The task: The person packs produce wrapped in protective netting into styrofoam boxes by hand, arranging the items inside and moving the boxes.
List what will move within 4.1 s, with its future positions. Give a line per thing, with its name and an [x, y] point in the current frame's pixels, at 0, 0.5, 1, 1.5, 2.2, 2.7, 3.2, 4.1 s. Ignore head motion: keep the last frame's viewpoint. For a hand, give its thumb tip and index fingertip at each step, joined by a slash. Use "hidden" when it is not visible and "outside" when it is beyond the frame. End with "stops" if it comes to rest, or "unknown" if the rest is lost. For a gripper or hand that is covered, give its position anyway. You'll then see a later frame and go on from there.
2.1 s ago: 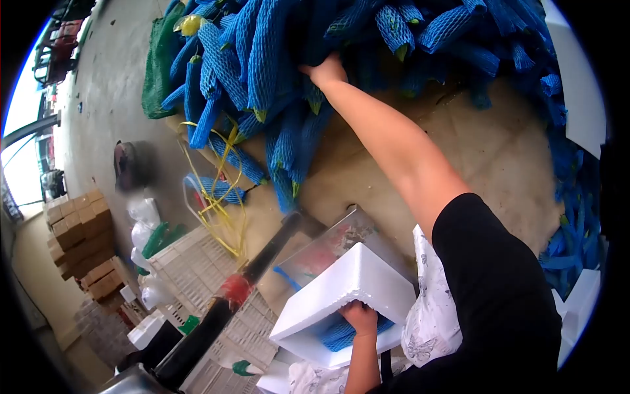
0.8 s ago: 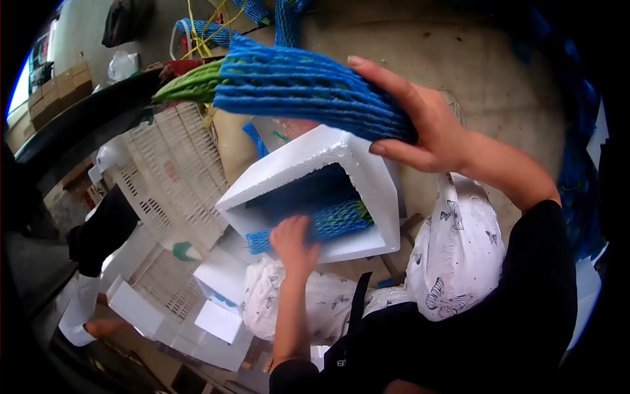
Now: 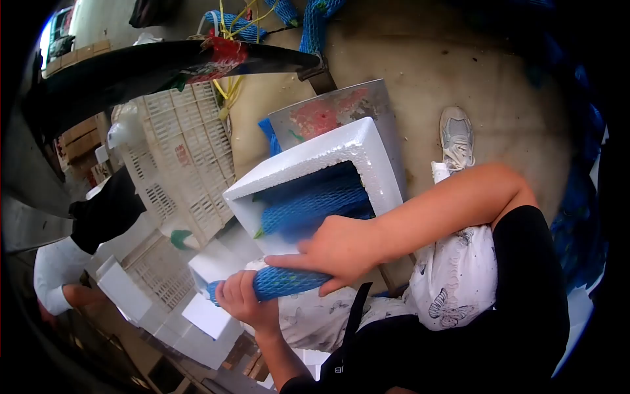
gourd in blue netting: [271, 284] [325, 349] [335, 349] hidden hidden hidden hidden hidden
gourd in blue netting: hidden hidden hidden hidden outside outside [432, 43] [317, 225]
gourd in blue netting: [320, 17] [320, 17] [320, 17] [320, 17] [320, 17] [320, 17] [320, 17] [435, 75]
left hand: [267, 275]/[256, 271] [329, 343]/[321, 344] [346, 351]/[343, 361] [328, 274]/[311, 260] [369, 241]/[357, 221] [370, 235]/[356, 215] [371, 229]/[363, 213] [293, 244]/[298, 220]
right hand: [322, 285]/[278, 249] [396, 78]/[389, 67] [432, 104]/[424, 95] [447, 112]/[448, 107] [320, 15]/[309, 14] [449, 29]/[434, 10] [433, 61]/[426, 34] [442, 128]/[456, 63]

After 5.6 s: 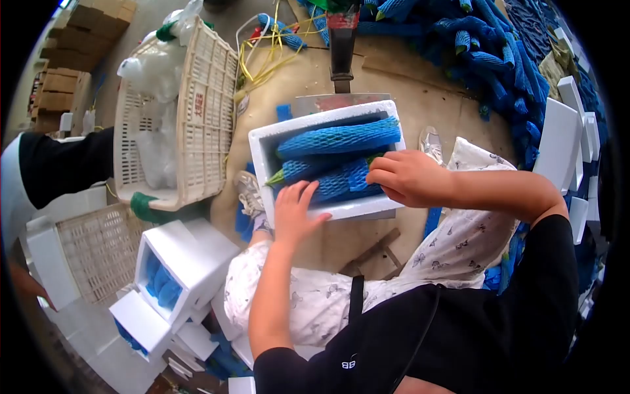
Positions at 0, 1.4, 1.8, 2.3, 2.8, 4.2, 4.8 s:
gourd in blue netting: [340, 185] [348, 199] stops
gourd in blue netting: [338, 138] [333, 134] [284, 133] [315, 155] [333, 163] hidden hidden
curved gourd in blue netting: hidden hidden hidden hidden hidden [467, 84] [471, 121]
left hand: [327, 212]/[317, 183] [328, 181]/[314, 164] [320, 184]/[328, 163] [327, 180]/[315, 168] [327, 179]/[301, 163] [350, 143]/[338, 145] [359, 150]/[351, 143]
right hand: [384, 190]/[372, 185] [360, 124]/[341, 109] [335, 151]/[322, 109] [335, 161]/[312, 132] [322, 171]/[309, 155] [475, 98]/[483, 89] [476, 132]/[487, 125]

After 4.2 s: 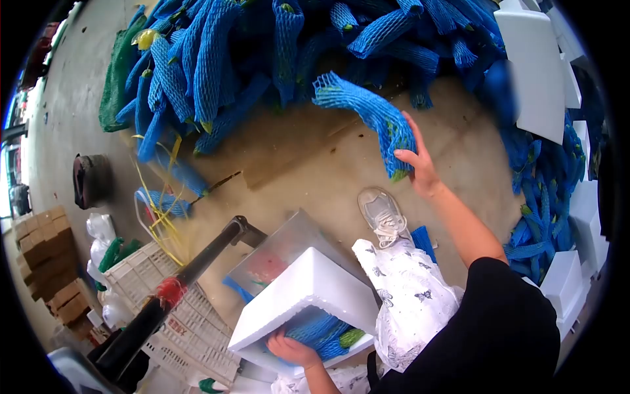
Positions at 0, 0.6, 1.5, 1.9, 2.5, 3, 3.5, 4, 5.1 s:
white styrofoam box: [305, 313] [305, 313] [305, 313] [305, 313] [305, 313] [305, 313] [293, 321] outside hidden
curved gourd in blue netting: [374, 113] [407, 134] [409, 143] stops
gourd in blue netting: hidden hidden [299, 251] [270, 346] [278, 328] [278, 328] [278, 328] hidden hidden
left hand: [287, 336]/[282, 328] [299, 337]/[289, 328] [299, 335]/[290, 330] [300, 339]/[287, 336] outside [292, 388]/[278, 389] [278, 355]/[263, 350] outside outside
right hand: [397, 145]/[402, 107] [424, 155]/[433, 130] [321, 284]/[295, 235] [281, 352]/[256, 354] outside [367, 381]/[362, 379] [342, 309]/[330, 288] outside [562, 292]/[572, 292]

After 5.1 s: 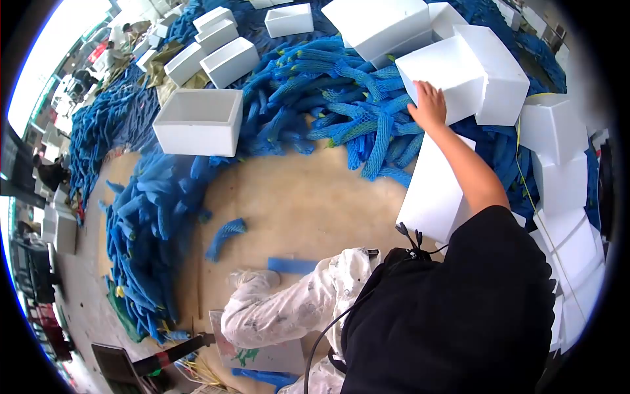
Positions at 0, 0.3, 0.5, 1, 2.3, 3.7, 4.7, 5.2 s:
white styrofoam box: [200, 122] [200, 122] [200, 122] [208, 129] [252, 342] [245, 350] stops
curved gourd in blue netting: [224, 234] [224, 234] [224, 234] [224, 234] [224, 234] [224, 234] [217, 248] [188, 320]
white styrofoam box: [443, 79] [434, 76] [427, 96] hidden hidden hidden hidden hidden
clear plastic bag: hidden hidden hidden hidden outside outside [238, 344] [237, 346]
left hand: [224, 379]/[208, 380] [206, 381]/[192, 381] [223, 371]/[217, 365] outside outside outside [256, 347]/[246, 345] [183, 320]/[166, 308]
right hand: [411, 104]/[415, 81] [433, 95]/[443, 78] [360, 139]/[359, 123] [216, 174]/[213, 164] [279, 358]/[269, 365] [267, 348]/[253, 356] [218, 252]/[205, 244] [183, 294]/[173, 288]

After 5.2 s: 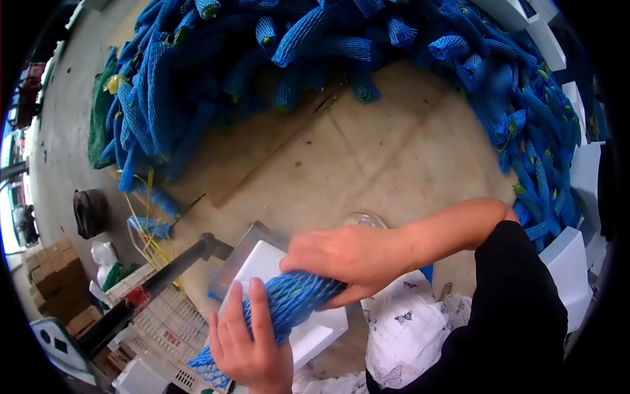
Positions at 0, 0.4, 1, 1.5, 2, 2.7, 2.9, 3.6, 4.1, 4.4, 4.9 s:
curved gourd in blue netting: [276, 310] [257, 364] [250, 337] [246, 318] [253, 321] [250, 321] [251, 320] [257, 330] [257, 330] hidden hidden
clear plastic bag: [285, 321] [292, 334] [292, 334] [292, 334] [292, 334] [292, 334] [292, 334] hidden hidden hidden hidden
gourd in blue netting: [346, 48] [325, 63] [245, 333] [258, 292] hidden hidden hidden [248, 328] [248, 328] hidden hidden
gourd in blue netting: [303, 34] [303, 34] [303, 34] [303, 34] [303, 34] [342, 72] [367, 151] [281, 356] [310, 334] [303, 342] hidden
gourd in blue netting: hidden hidden hidden hidden hidden [368, 71] [385, 128] [239, 344] [278, 344] [260, 312] hidden
left hand: [278, 321]/[254, 295] [252, 386]/[234, 372] [279, 311]/[257, 299] [266, 312]/[258, 306] [263, 299]/[256, 295] [266, 299]/[255, 294] [263, 300]/[251, 293] [286, 368]/[269, 361] [298, 357]/[291, 342] [293, 333]/[273, 323] [313, 340]/[283, 320]
right hand: [319, 267]/[295, 233] [336, 74]/[342, 61] [321, 323]/[272, 310] [265, 308]/[260, 300] [333, 77]/[350, 55] [344, 105]/[364, 91] [383, 188]/[395, 162] [295, 349]/[264, 348] [301, 325]/[286, 317] [291, 317]/[285, 311] [281, 171]/[264, 146]

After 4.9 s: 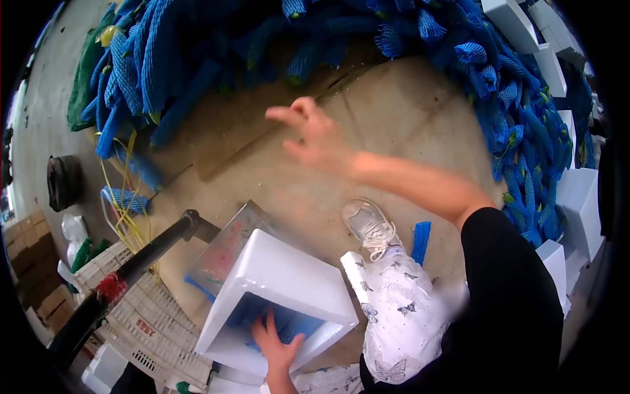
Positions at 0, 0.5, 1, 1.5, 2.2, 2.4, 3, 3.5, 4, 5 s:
gourd in blue netting: [304, 61] [323, 103] [231, 367] [239, 338] hidden hidden hidden hidden hidden hidden
gourd in blue netting: hidden hidden hidden [243, 58] [284, 135] [295, 174] [235, 360] [233, 335] hidden hidden
left hand: [303, 335]/[270, 312] [313, 332]/[276, 317] [305, 328]/[278, 317] [271, 305]/[249, 297] [275, 309]/[254, 303] [278, 310]/[254, 302] [279, 311]/[256, 307] [281, 319]/[262, 313] [272, 313]/[250, 301] [301, 308]/[281, 298]
right hand: [288, 146]/[274, 116] [348, 152]/[334, 124] [287, 340]/[239, 338] [262, 320]/[252, 319] [317, 183]/[305, 161] [327, 194]/[319, 162] [254, 346]/[230, 349] [259, 310]/[250, 312] [310, 170]/[296, 154] [228, 87]/[250, 55]

